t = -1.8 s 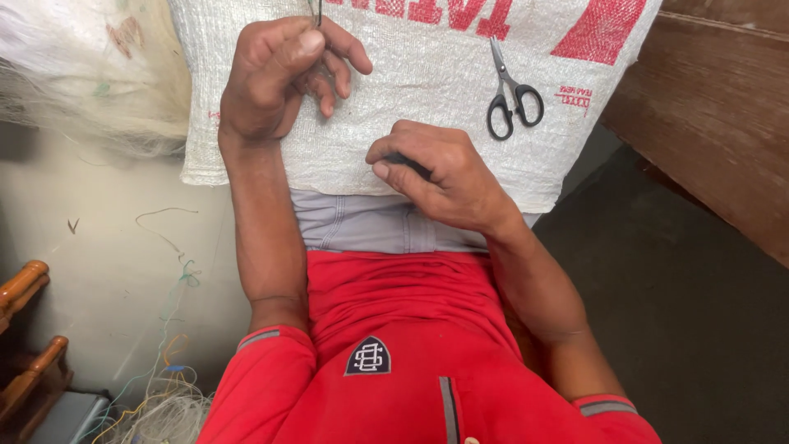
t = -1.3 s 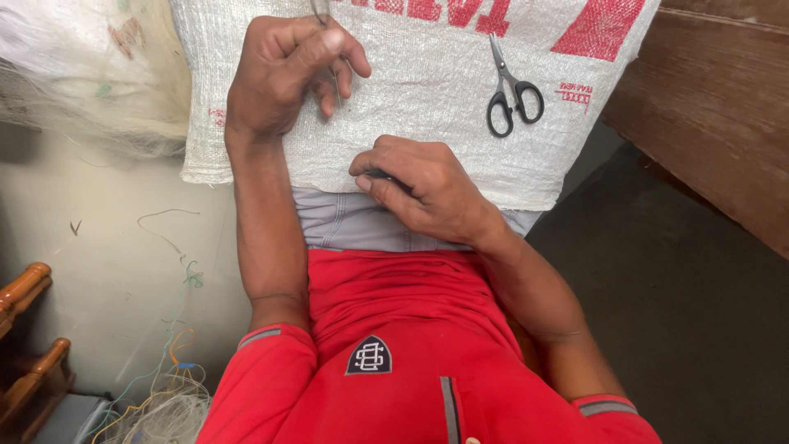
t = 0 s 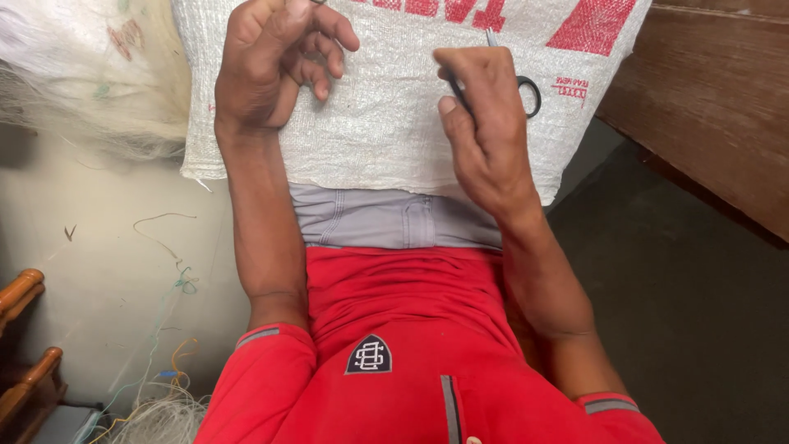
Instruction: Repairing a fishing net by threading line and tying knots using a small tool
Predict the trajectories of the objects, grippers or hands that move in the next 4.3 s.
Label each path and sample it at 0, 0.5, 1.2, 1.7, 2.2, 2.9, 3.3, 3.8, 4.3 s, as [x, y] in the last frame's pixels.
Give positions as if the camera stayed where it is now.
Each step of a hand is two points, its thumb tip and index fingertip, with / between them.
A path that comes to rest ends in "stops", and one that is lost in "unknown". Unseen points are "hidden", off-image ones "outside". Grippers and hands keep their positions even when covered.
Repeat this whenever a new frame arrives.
black netting needle: [456, 89] [360, 62] [363, 61] [357, 42] [362, 46] [369, 51] [397, 54] [375, 50] [391, 57]
wire ring with green binding: [317, 2] [326, 3] [329, 4] [339, 4] [330, 7] [335, 12] stops
left hand: [300, 9]/[329, 15] [314, 16]/[335, 11] [320, 22]/[340, 31] [321, 25]/[339, 26] [316, 30]/[334, 40] [315, 31]/[342, 33] [316, 29]/[347, 33] [310, 27]/[343, 23] [312, 33]/[340, 37]
right hand: [446, 101]/[434, 52] [373, 83]/[339, 21] [371, 73]/[366, 19] [333, 38]/[333, 16] [424, 11]/[387, 2] [379, 49]/[370, 48] [403, 62]/[399, 20] [379, 47]/[368, 28] [373, 66]/[372, 34]

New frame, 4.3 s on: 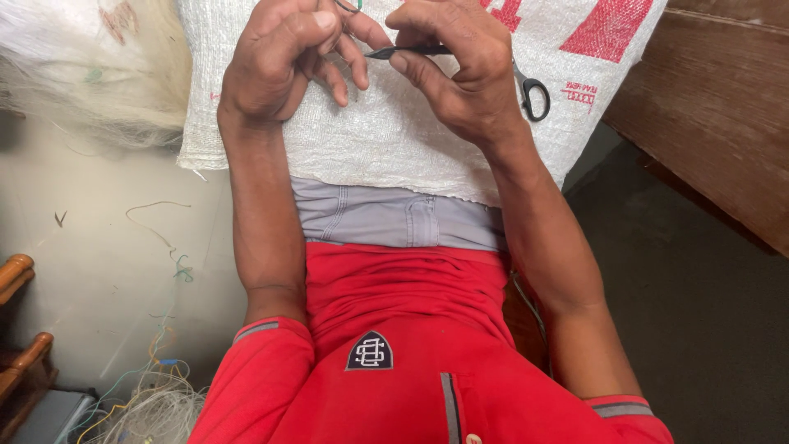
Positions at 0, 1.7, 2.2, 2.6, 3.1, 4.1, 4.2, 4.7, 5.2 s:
black netting needle: [407, 52] hidden [482, 22] [501, 24] [466, 67] [402, 146] [361, 146] [383, 92] [406, 34]
left hand: [325, 23]/[353, 29] [315, 21]/[351, 25] [321, 19]/[360, 24] [322, 19]/[358, 24] [323, 17]/[359, 28] [334, 50]/[326, 48] [328, 48]/[324, 50] [341, 80]/[330, 67] [326, 48]/[334, 54]
right hand: [387, 61]/[389, 27] [470, 13]/[499, 47] [465, 56]/[446, 47] outside/[516, 22] outside/[516, 12] [368, 143]/[356, 130] [338, 141]/[329, 128] [318, 127]/[311, 104] [414, 49]/[392, 25]

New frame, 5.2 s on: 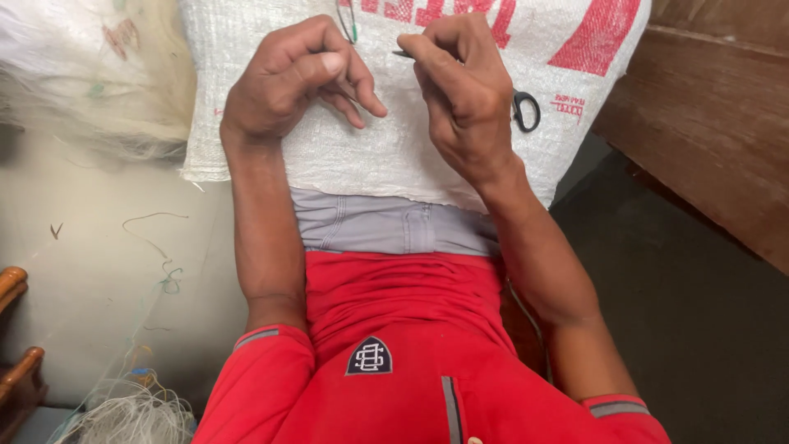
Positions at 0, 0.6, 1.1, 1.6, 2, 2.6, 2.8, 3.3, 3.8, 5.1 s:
black netting needle: [409, 54] [386, 64] [374, 74] [357, 83] [408, 85] [379, 66] [378, 72] [366, 91] hidden [434, 99]
left hand: [335, 66]/[342, 72] [334, 64]/[339, 72] [335, 65]/[349, 73] [338, 69]/[349, 80] [334, 63]/[334, 75] [330, 63]/[329, 83] [334, 63]/[343, 81] [341, 61]/[345, 80] [322, 73]/[329, 81] [360, 96]/[329, 76]
right hand: [417, 67]/[397, 46] [394, 63]/[384, 52] [387, 77]/[377, 67] [334, 128]/[331, 121] [404, 81]/[404, 77] [383, 68]/[368, 64] [383, 68]/[368, 69] [363, 108]/[334, 84] [431, 176]/[416, 169] [406, 104]/[404, 98]

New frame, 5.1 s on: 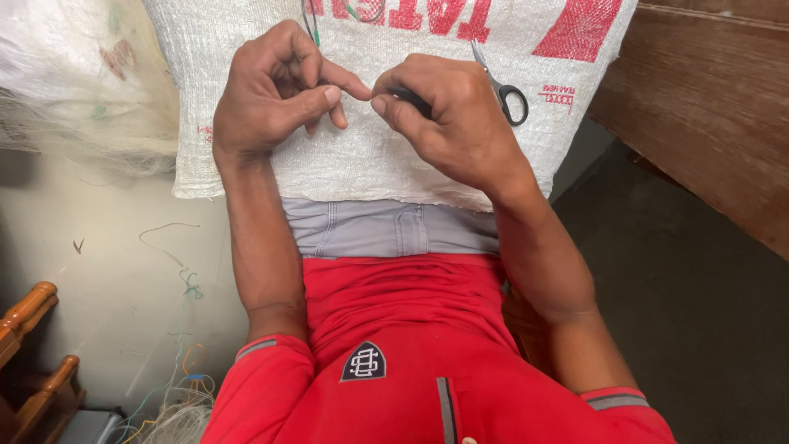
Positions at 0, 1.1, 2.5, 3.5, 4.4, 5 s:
black netting needle: [411, 99] [446, 64] [450, 8] [359, 38] [344, 86] [289, 190]
left hand: [337, 99]/[301, 82] [343, 97]/[311, 82] [344, 103]/[309, 92] [326, 91]/[294, 82] [335, 102]/[308, 92] [307, 104]/[291, 93]
right hand: [382, 106]/[379, 100] [411, 78]/[404, 79] [412, 35]/[404, 33] [381, 30]/[361, 32] [352, 76]/[324, 76] [276, 232]/[264, 239]

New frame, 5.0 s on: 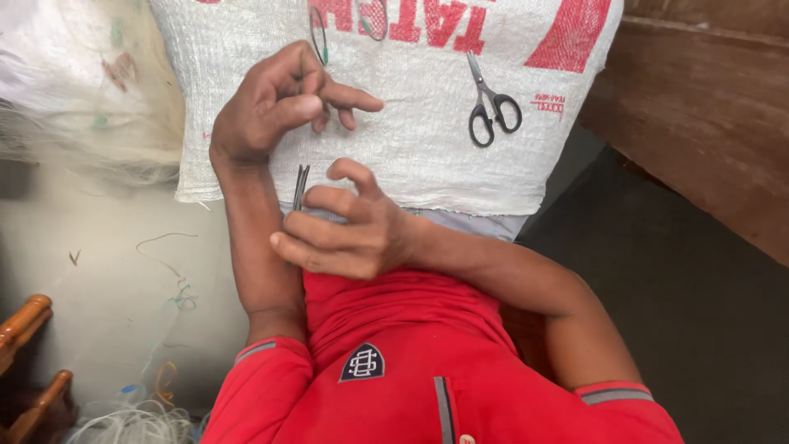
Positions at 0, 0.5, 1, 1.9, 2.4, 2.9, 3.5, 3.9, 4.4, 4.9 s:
black netting needle: [301, 191] [344, 146] [388, 101] [403, 141] [395, 114] [434, 144] [405, 168] [428, 152] hidden hidden
wire ring with green binding: [318, 36] [327, 37] [326, 45] [314, 38] [309, 43] [310, 50] [319, 60] [322, 63] [340, 78] [281, 55]
wire ring with green binding: [371, 15] [371, 15] [371, 15] [371, 15] [371, 15] [371, 15] [371, 15] [371, 15] [371, 15] [336, 22]
left hand: [320, 112]/[305, 102] [349, 115]/[308, 101] [346, 116]/[307, 103] [341, 109]/[301, 101] [327, 97]/[298, 102] [327, 101]/[300, 109] [336, 115]/[306, 117] [339, 118]/[310, 121] [350, 132]/[324, 134] [297, 134]/[269, 129]
right hand: [287, 231]/[276, 237] [289, 281]/[280, 283] [398, 104]/[384, 89] [402, 179]/[404, 167] [386, 125]/[382, 99] [404, 148]/[391, 145] [390, 165]/[375, 161] [409, 158]/[395, 155] [405, 170]/[390, 164] [403, 139]/[392, 132]

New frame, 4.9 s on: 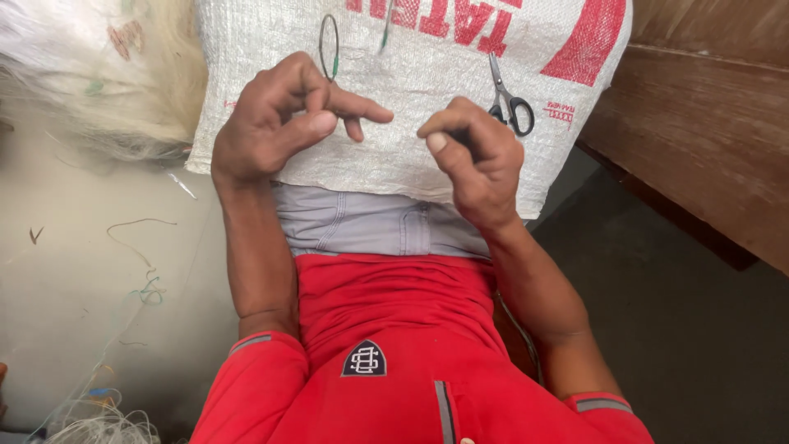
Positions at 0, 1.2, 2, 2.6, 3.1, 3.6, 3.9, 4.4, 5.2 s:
black netting needle: hidden [438, 96] [418, 71] [416, 70] [440, 134] [434, 178] [415, 204] [392, 181] [370, 90]
wire ring with green binding: [329, 47] outside outside outside outside [255, 22] [255, 26] [279, 27] [263, 24]
wire ring with green binding: [387, 22] [422, 41] [401, 17] [389, 13] [381, 15] [316, 20] [338, 14] [356, 8] [354, 14]
left hand: [332, 125]/[306, 117] [298, 50]/[296, 52] [284, 37]/[284, 40] [308, 45]/[293, 38] [331, 64]/[278, 53] [318, 103]/[256, 93] [329, 117]/[264, 100] [349, 96]/[289, 109] [326, 105]/[259, 98]
right hand: [433, 142]/[423, 134] [407, 88]/[411, 76] [387, 61]/[387, 49] [387, 63]/[381, 50] [403, 134]/[398, 122] [395, 182]/[389, 172] [382, 204]/[376, 185] [374, 189]/[361, 128] [377, 88]/[359, 75]

